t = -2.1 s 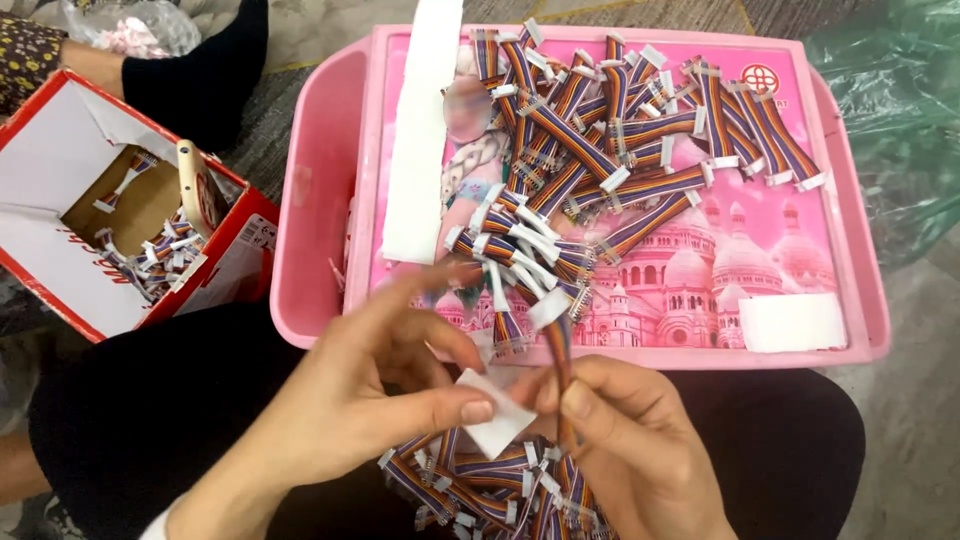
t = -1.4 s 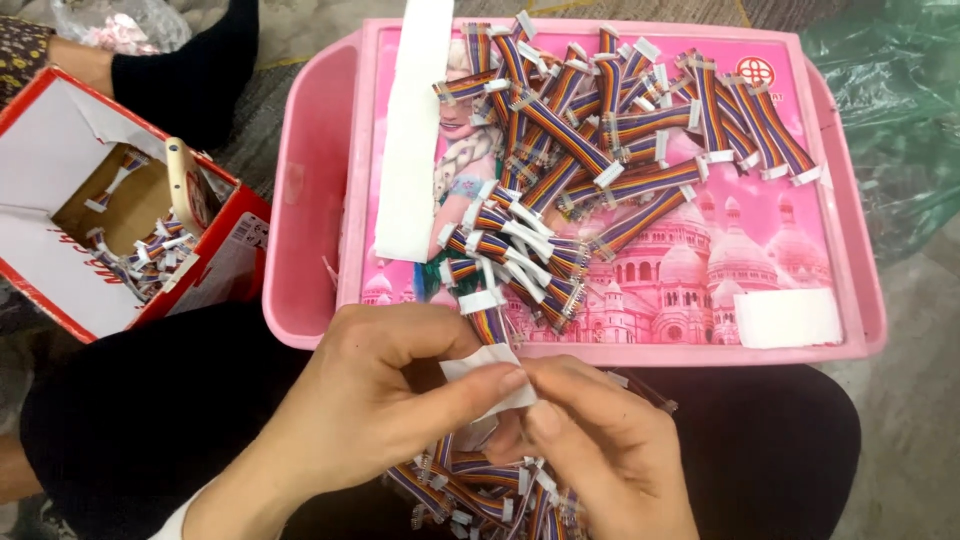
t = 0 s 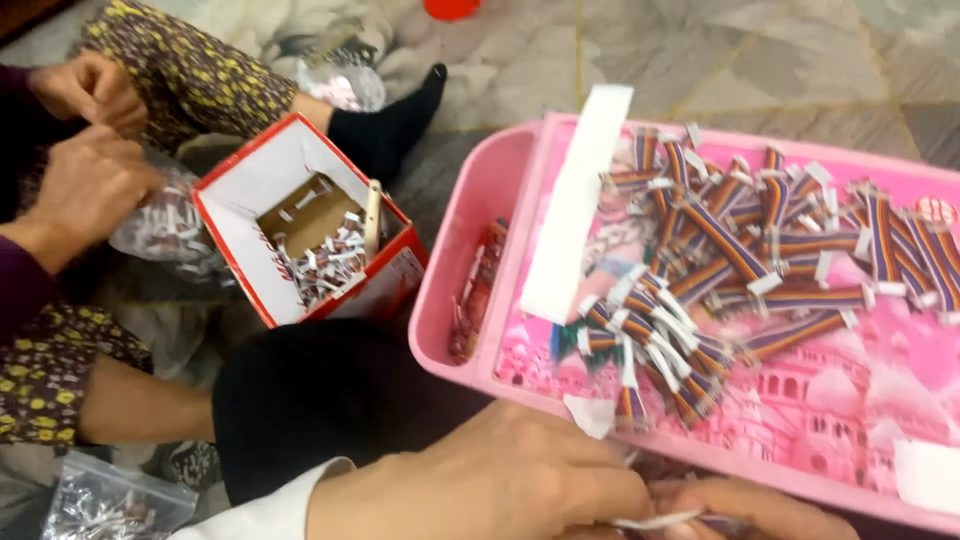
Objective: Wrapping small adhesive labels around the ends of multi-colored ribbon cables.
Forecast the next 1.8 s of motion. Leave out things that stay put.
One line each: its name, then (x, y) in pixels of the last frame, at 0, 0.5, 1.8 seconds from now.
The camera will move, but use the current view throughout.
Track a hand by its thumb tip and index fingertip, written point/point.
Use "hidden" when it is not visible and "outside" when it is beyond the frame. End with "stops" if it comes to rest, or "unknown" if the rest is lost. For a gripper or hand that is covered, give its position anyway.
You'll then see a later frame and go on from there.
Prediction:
multi-colored ribbon cable: (693, 522) (646, 504) (684, 324)
small white adhesive label: (657, 521) (642, 499) (681, 320)
left hand: (625, 530)/(622, 523) (620, 514)/(621, 496) (648, 329)/(651, 312)
right hand: outside/(664, 517) (650, 527)/(662, 496) (799, 361)/(792, 328)

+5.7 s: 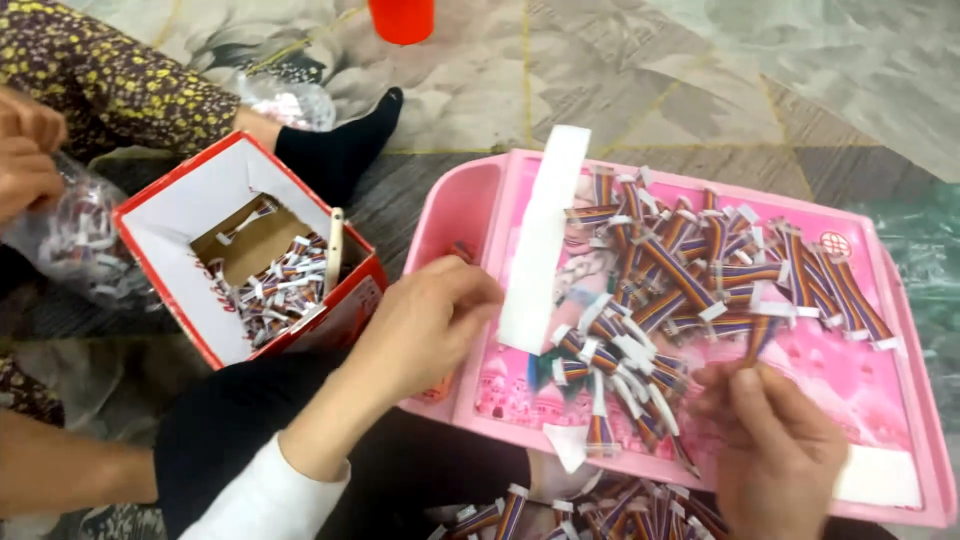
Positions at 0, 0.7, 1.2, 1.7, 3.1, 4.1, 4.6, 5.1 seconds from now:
multi-colored ribbon cable: (754, 348) (681, 350) (677, 347) (684, 383) (527, 491) (593, 515) (572, 517) (577, 489)
small white adhesive label: hidden hidden hidden (492, 486) (505, 472) (565, 520) (557, 514) (574, 488)
left hand: (475, 320)/(490, 308) (469, 297)/(464, 293) (466, 318)/(455, 304) (484, 505)/(454, 478) (529, 500)/(486, 513) outside/(560, 532) (545, 538)/(552, 509) (548, 491)/(546, 471)
right hand: (747, 385)/(734, 364) (681, 385)/(675, 359) (670, 382)/(661, 365) (674, 420)/(644, 405) (545, 514)/(541, 481) (582, 532)/(570, 504) outside/(574, 521) (597, 514)/(583, 475)

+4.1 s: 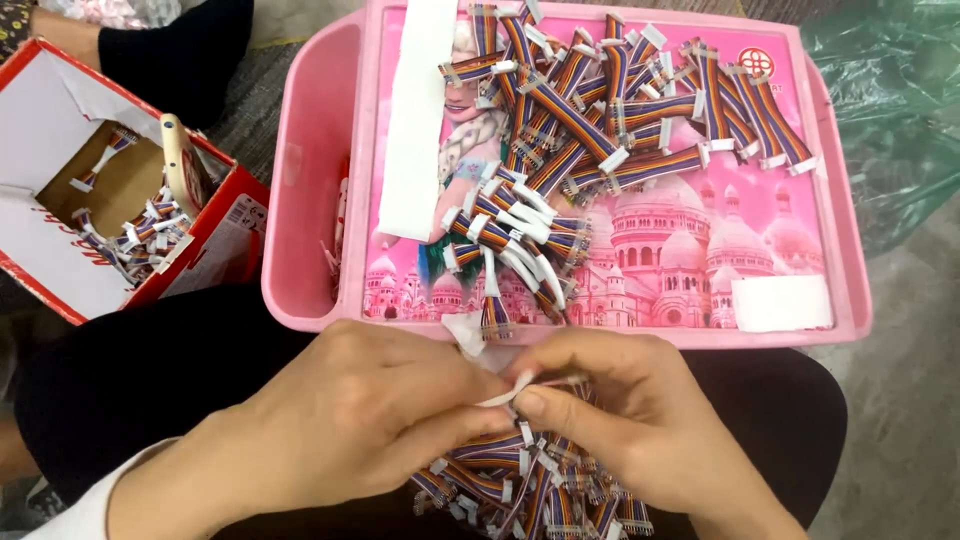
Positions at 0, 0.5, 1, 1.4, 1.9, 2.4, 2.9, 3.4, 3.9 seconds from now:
multi-colored ribbon cable: (533, 386) (511, 390) (519, 365) hidden hidden hidden hidden hidden hidden
small white adhesive label: (506, 395) (497, 391) (517, 365) hidden hidden hidden hidden hidden hidden
bunch of label-wrapped ribbon cables: (511, 240) (511, 240) (511, 240) (526, 274) (529, 302) (105, 157) (141, 236) stops
multi-colored ribbon cable: (571, 123) (571, 123) (571, 123) (571, 123) (571, 123) (571, 123) (547, 174) (490, 320) (470, 350)
left hand: (495, 429)/(493, 402) (483, 413)/(487, 383) (487, 369)/(485, 350) (509, 284)/(557, 218) (506, 290)/(511, 264) (128, 199)/(93, 188) (247, 188)/(215, 119) (487, 326)/(484, 260) (452, 352)/(471, 277)
right hand: (528, 408)/(516, 383) (536, 420)/(518, 397) (544, 388)/(529, 353) (547, 314)/(542, 264) (581, 288)/(561, 264) (603, 212)/(619, 157) (624, 221)/(604, 166) (527, 341)/(502, 294) (489, 367)/(458, 393)

